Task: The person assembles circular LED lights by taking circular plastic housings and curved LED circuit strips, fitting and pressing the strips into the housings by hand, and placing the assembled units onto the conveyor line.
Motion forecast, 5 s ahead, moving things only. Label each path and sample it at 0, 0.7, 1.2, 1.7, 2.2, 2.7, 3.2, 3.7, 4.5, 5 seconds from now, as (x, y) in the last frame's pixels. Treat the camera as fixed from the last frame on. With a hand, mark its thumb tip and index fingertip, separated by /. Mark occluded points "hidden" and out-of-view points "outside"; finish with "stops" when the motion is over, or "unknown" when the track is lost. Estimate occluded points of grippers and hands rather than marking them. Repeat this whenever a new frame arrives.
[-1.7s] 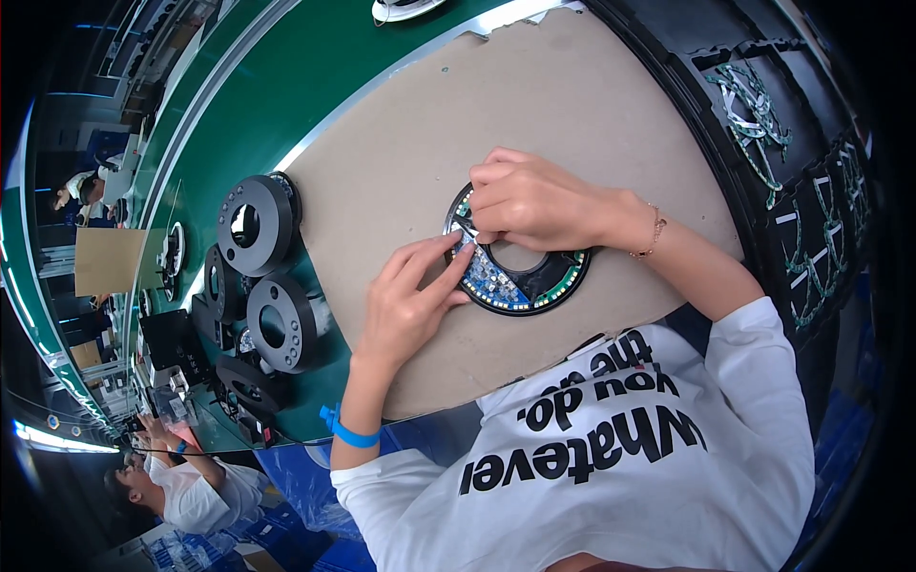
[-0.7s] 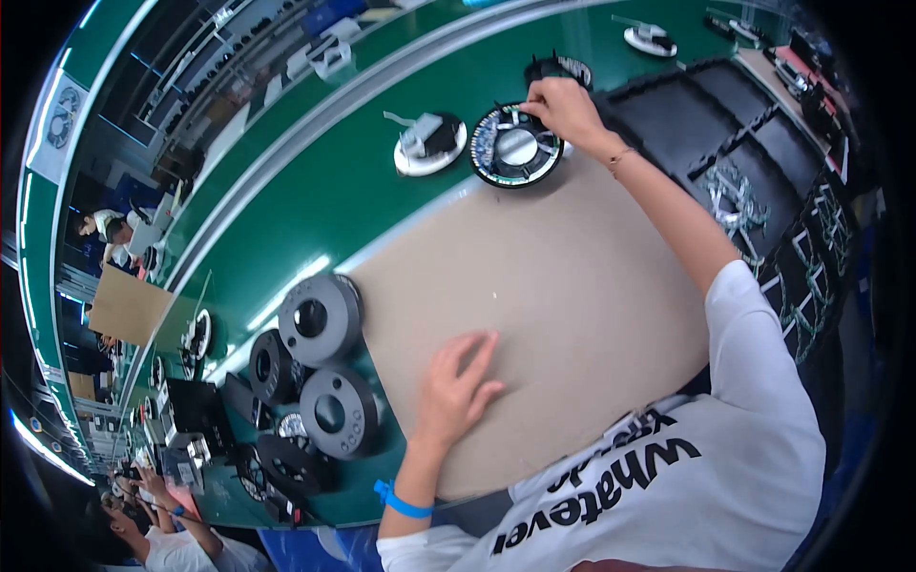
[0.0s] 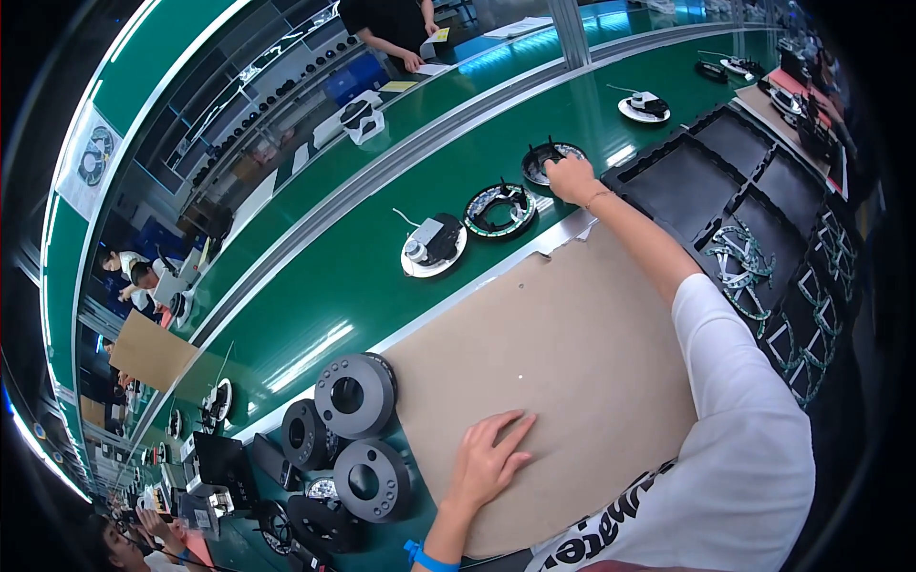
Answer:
black ring housing with blue LED board: (552, 164) (568, 289) (608, 363) (629, 367) (656, 352) (680, 324) (660, 319) stops
curved green LED strip: hidden hidden (745, 243) (761, 214) (755, 167) (650, 281) (673, 270) (634, 301) (635, 275) (612, 296)
left hand: (531, 453)/(531, 417) (540, 441)/(520, 392) (583, 436)/(594, 403) (606, 432)/(613, 419) (637, 425)/(642, 410) (628, 360)/(615, 306) (672, 351)/(620, 312) (608, 357)/(602, 316) (627, 322)/(632, 317) (597, 324)/(588, 307)
right hand: (552, 177)/(553, 173) (591, 303)/(579, 291) (735, 249)/(717, 233) (768, 216)/(768, 205) (763, 145)/(758, 139) (664, 260)/(648, 262) (687, 257)/(673, 260) (673, 273)/(663, 275) (652, 263)/(640, 267) (629, 287)/(618, 287)

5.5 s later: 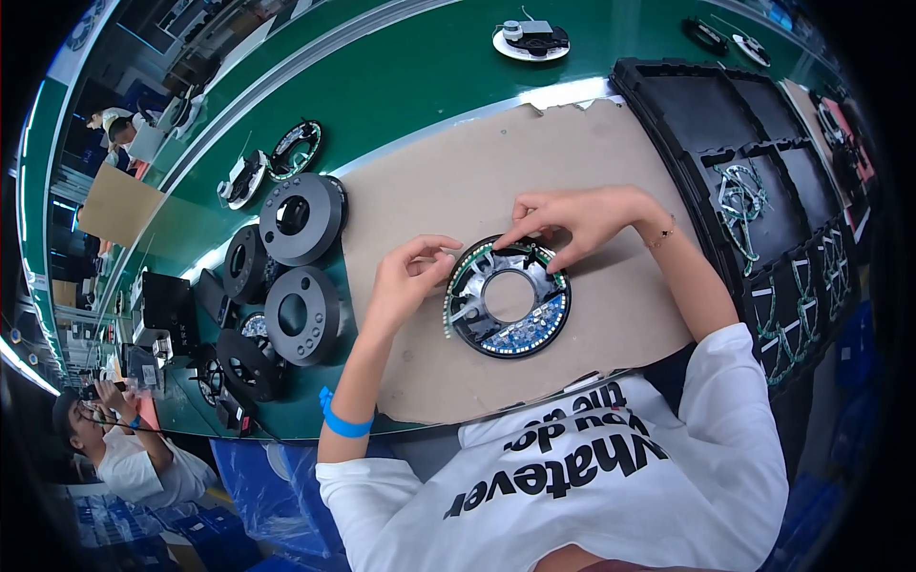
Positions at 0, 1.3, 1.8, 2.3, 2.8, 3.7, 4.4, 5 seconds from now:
black ring housing with blue LED board: (508, 296) (482, 286) (476, 290) (466, 295) (456, 308) (459, 281) stops
curved green LED strip: (490, 249) (463, 243) (457, 248) (446, 252) (460, 261) hidden hidden hidden
left hand: (452, 263)/(456, 247) (448, 316)/(451, 260) (434, 311)/(444, 265) (417, 314)/(428, 272) (421, 289)/(427, 231) (422, 241)/(421, 226) (423, 324)/(418, 290) (424, 322)/(409, 288)
right hand: (551, 265)/(500, 250) (518, 261)/(478, 242) (506, 256)/(484, 242) (496, 262)/(478, 247) (477, 278)/(476, 258) (434, 274)/(425, 273) (439, 274)/(424, 267) (444, 278)/(427, 272)

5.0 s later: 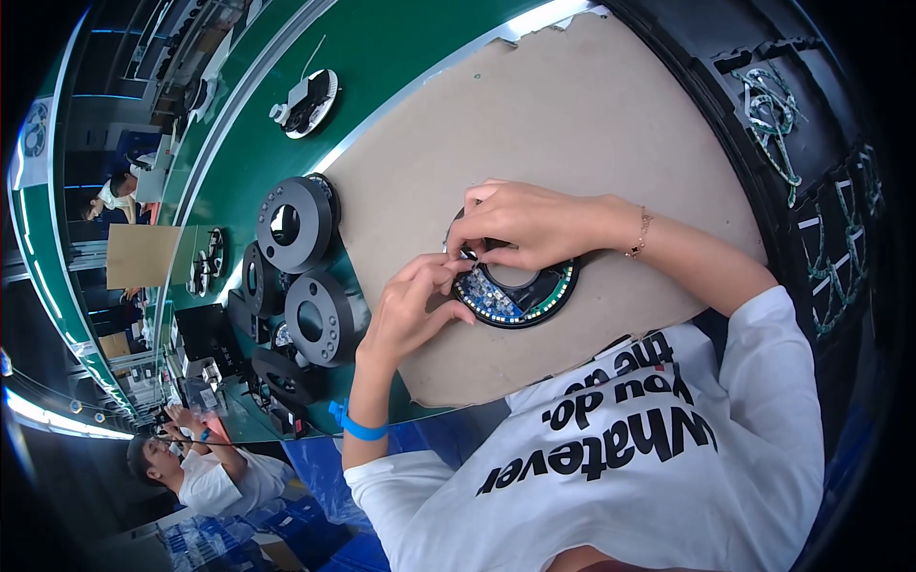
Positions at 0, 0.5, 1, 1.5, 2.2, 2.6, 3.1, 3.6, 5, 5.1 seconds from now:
black ring housing with blue LED board: (512, 260) (511, 259) (506, 257) (499, 259) (494, 262) (491, 264) (484, 268) (482, 270) (468, 283) (468, 283)
left hand: (476, 311)/(452, 279) (467, 263)/(432, 255) (455, 273)/(424, 243) (457, 279)/(433, 245) (451, 281)/(438, 255) (448, 283)/(442, 263) unknown
right hand: (489, 259)/(468, 257) (483, 263)/(471, 254) (480, 252)/(477, 245) (480, 253)/(477, 249) (474, 261)/(466, 254) (472, 263)/(469, 258) (470, 263)/(472, 260) (471, 260)/(472, 261) (461, 269)/(459, 270) (461, 269)/(459, 270)

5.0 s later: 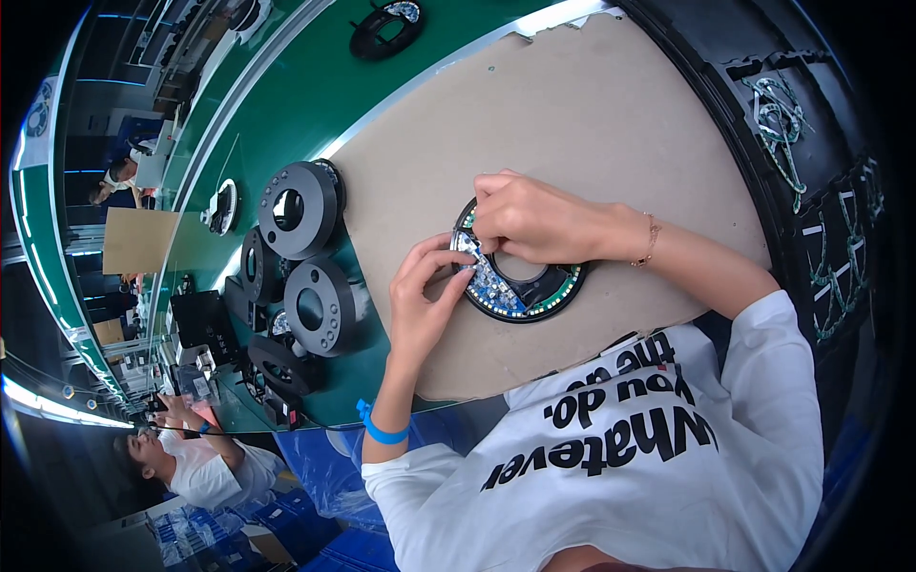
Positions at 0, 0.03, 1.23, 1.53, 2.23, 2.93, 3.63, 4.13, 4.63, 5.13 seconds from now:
black ring housing with blue LED board: (520, 255) (520, 255) (510, 263) (508, 261) outside (359, 73) stops
black ring housing with blue LED board: (386, 30) (386, 30) (386, 30) (386, 30) (386, 30) (279, 118) (260, 67) (299, 49) (320, 32) (329, 24)
left hand: (465, 274)/(467, 257) (464, 274)/(466, 257) (465, 259)/(432, 230) (468, 256)/(430, 209) (442, 251)/(425, 222) (455, 248)/(444, 223) (541, 424)/(592, 322) (531, 403)/(612, 438) (526, 523)/(594, 567) (516, 550)/outside
right hand: (503, 245)/(503, 245) (503, 245)/(503, 245) (492, 254)/(498, 255) (486, 254)/(489, 254) outside (306, 129)/(297, 126) (298, 63)/(291, 63) (327, 40)/(316, 38) (341, 23)/(333, 26) (356, 12)/(345, 15)

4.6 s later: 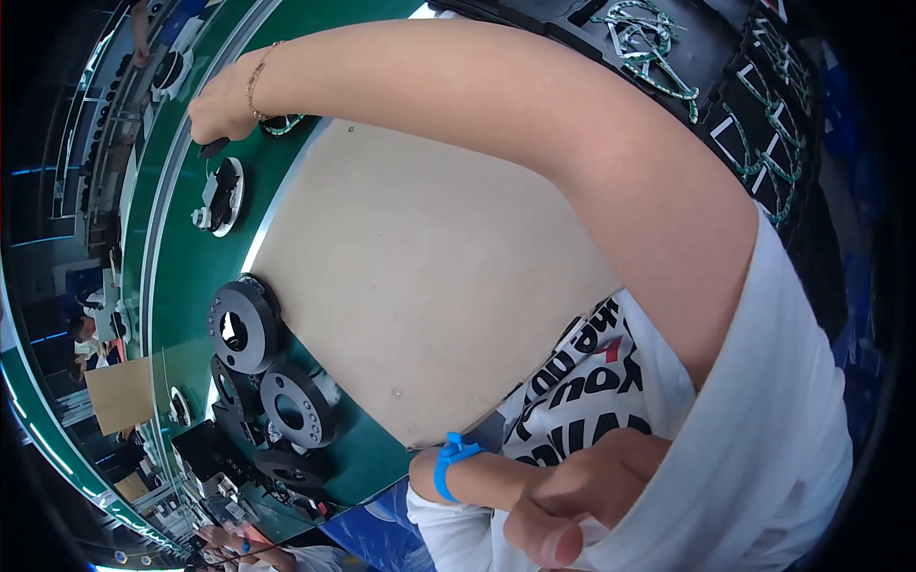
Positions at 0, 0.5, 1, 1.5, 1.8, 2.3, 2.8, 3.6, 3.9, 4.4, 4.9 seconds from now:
black ring housing with blue LED board: (213, 144) (217, 134) (224, 130) (237, 192) (343, 231) (406, 218) (455, 224) (480, 190) (477, 205) (455, 199) (452, 205)
curved green LED strip: hidden hidden hidden hidden hidden hidden (619, 27) (438, 284) (421, 293) (417, 287) (403, 223)
left hand: (534, 480)/(635, 498) (551, 515)/(638, 531) (550, 501)/(643, 531) (514, 357)/(620, 330) (552, 344)/(631, 324) (453, 290)/(422, 242) (478, 294)/(445, 239) (433, 259)/(463, 251) (414, 266)/(447, 260) (434, 279)/(428, 252) (408, 207)/(397, 186)
right hand: (228, 129)/(222, 133) (237, 114)/(229, 120) (248, 114)/(236, 117) (261, 187)/(263, 173) (389, 238)/(393, 231) (649, 75)/(631, 53) (649, 27)/(644, 21) (458, 137)/(439, 134) (488, 158)/(475, 152) (501, 198)/(498, 194) (450, 216)/(439, 214)

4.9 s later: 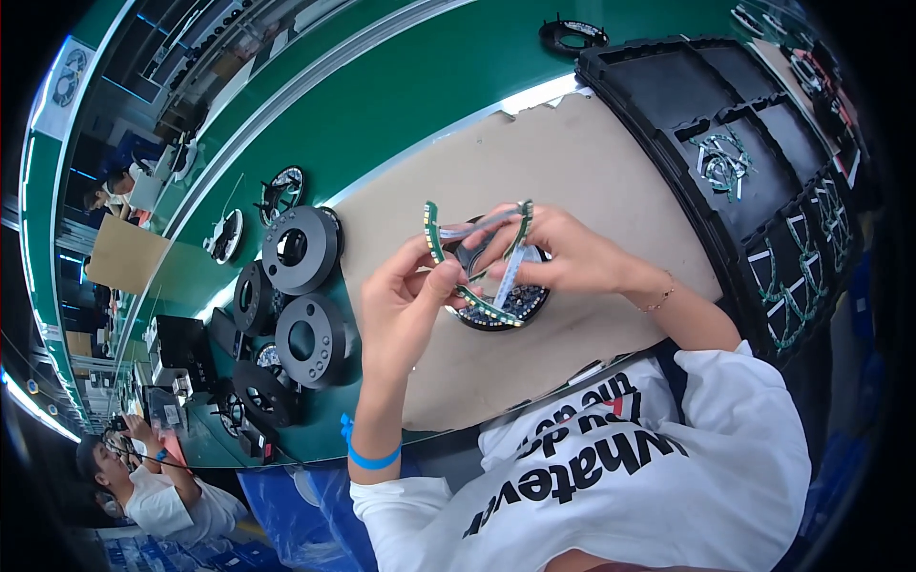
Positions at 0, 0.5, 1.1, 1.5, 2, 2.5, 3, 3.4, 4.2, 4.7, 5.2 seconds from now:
black ring housing with blue LED board: (498, 280) (498, 280) (483, 279) (485, 278) (482, 280) (480, 280) (483, 277) (472, 274) (432, 291) (440, 290) (453, 285)
curved green LED strip: (447, 267) (485, 216) (471, 226) (469, 229) (468, 233) (461, 237) (461, 238) (455, 235) (460, 228) (457, 227) (467, 222)
black ring housing with blue LED board: (574, 37) (574, 37) (574, 37) (574, 37) (574, 37) (574, 37) (574, 37) (574, 37) (441, 113) stops
left hand: (455, 260)/(457, 229) (439, 229)/(444, 216) (437, 249)/(434, 243) (438, 254)/(435, 246) (437, 255)/(437, 242) (439, 317)/(437, 304) (444, 318)/(444, 307) (446, 321)/(444, 307) (467, 312)/(460, 300) (467, 306)/(449, 274) (470, 282)/(457, 230)
right hand: (493, 279)/(485, 269) (538, 229)/(505, 203) (524, 253)/(499, 230) (519, 253)/(500, 229) (518, 251)/(503, 234) (515, 251)/(501, 234) (517, 244)/(499, 227) (457, 119)/(431, 91) (508, 121)/(482, 90) (527, 223)/(495, 206) (522, 227)/(490, 198)

